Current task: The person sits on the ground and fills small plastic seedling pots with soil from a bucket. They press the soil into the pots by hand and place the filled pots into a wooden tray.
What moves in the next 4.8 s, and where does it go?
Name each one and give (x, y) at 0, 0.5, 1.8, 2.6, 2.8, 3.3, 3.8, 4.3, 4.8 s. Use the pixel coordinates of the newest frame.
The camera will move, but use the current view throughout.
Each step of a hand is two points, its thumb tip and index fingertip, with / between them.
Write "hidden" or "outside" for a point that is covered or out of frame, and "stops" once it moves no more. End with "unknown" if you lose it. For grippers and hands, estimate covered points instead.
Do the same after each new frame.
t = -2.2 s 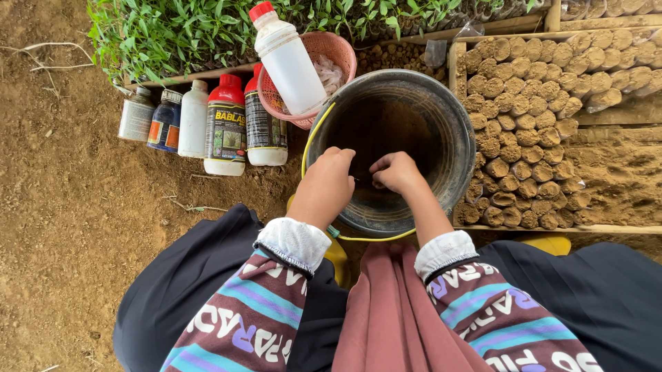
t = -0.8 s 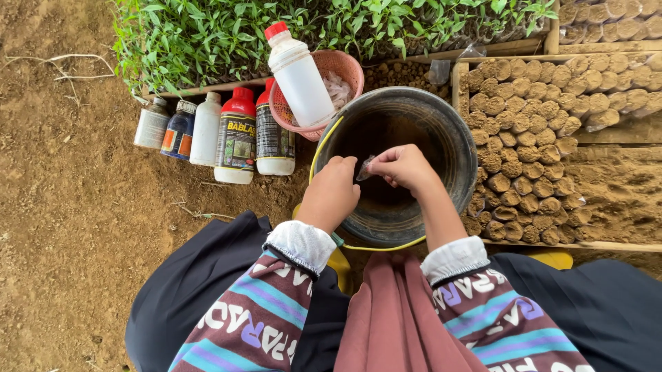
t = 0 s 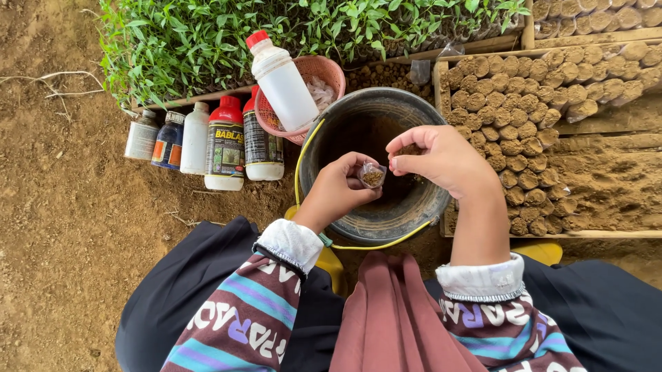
small clear plastic seedling pot: (371, 176) (375, 176) (385, 171) (373, 174) (368, 178) (371, 181) (366, 167) (362, 164) (365, 169)
left hand: (378, 194)/(376, 165) (386, 198)/(378, 163) (391, 187)/(389, 157) (389, 188)/(387, 164) (389, 192)/(387, 165) (387, 196)/(388, 169) (376, 177)/(380, 151) (376, 179)/(371, 145) (373, 179)/(373, 143)
right hand: (397, 167)/(392, 151) (383, 173)/(370, 166) (417, 154)/(406, 142) (389, 185)/(382, 184) (381, 192)/(375, 191) (391, 177)/(376, 173) (406, 149)/(391, 141) (372, 179)/(373, 181) (371, 177)/(367, 177)

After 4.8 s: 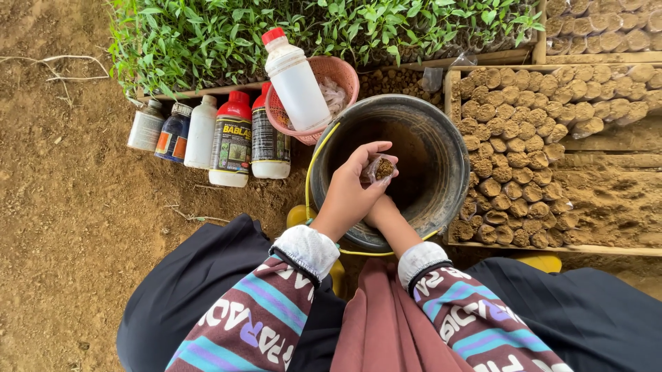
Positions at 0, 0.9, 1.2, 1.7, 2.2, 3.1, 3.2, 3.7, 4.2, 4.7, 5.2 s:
small clear plastic seedling pot: (380, 169) (369, 165) (370, 166) (375, 162) (368, 160) (365, 163) (368, 163) (370, 167) (375, 170) (376, 166) (373, 165)
left hand: (387, 180)/(389, 144) (382, 173)/(377, 148) (385, 173)/(380, 161) (387, 174)/(381, 157) (391, 169)/(376, 142) (379, 174)/(376, 147) (378, 176)/(377, 148) (386, 178)/(380, 157) (385, 181)/(381, 161) (384, 182)/(382, 160) (391, 174)/(390, 149)
right hand: (377, 179)/(373, 179) (416, 112)/(400, 112) (393, 118)/(376, 128) (384, 125)/(366, 134) (376, 177)/(380, 178) (378, 196)/(375, 191) (380, 178)/(380, 170) (403, 116)/(390, 114) (388, 122)/(375, 124) (388, 123)/(366, 130) (371, 165)/(381, 131)

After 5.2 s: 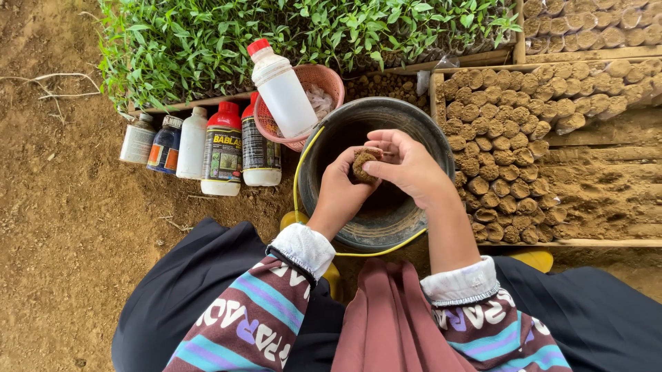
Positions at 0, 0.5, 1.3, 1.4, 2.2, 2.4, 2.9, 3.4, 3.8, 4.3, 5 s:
left hand: (382, 175)/(380, 151) (379, 180)/(378, 154) (369, 183)/(367, 148) (368, 183)/(368, 148) (371, 182)/(371, 153) (370, 183)/(370, 154) (372, 181)/(370, 157) stops
right hand: (362, 167)/(371, 133) (367, 175)/(372, 140) (350, 204)/(350, 197) (349, 204)/(348, 196) (392, 141)/(387, 131) (403, 118)/(395, 111) (374, 124)/(360, 128) (371, 127)/(364, 125) (364, 146)/(366, 133) (359, 147)/(361, 135) (353, 150)/(355, 138)

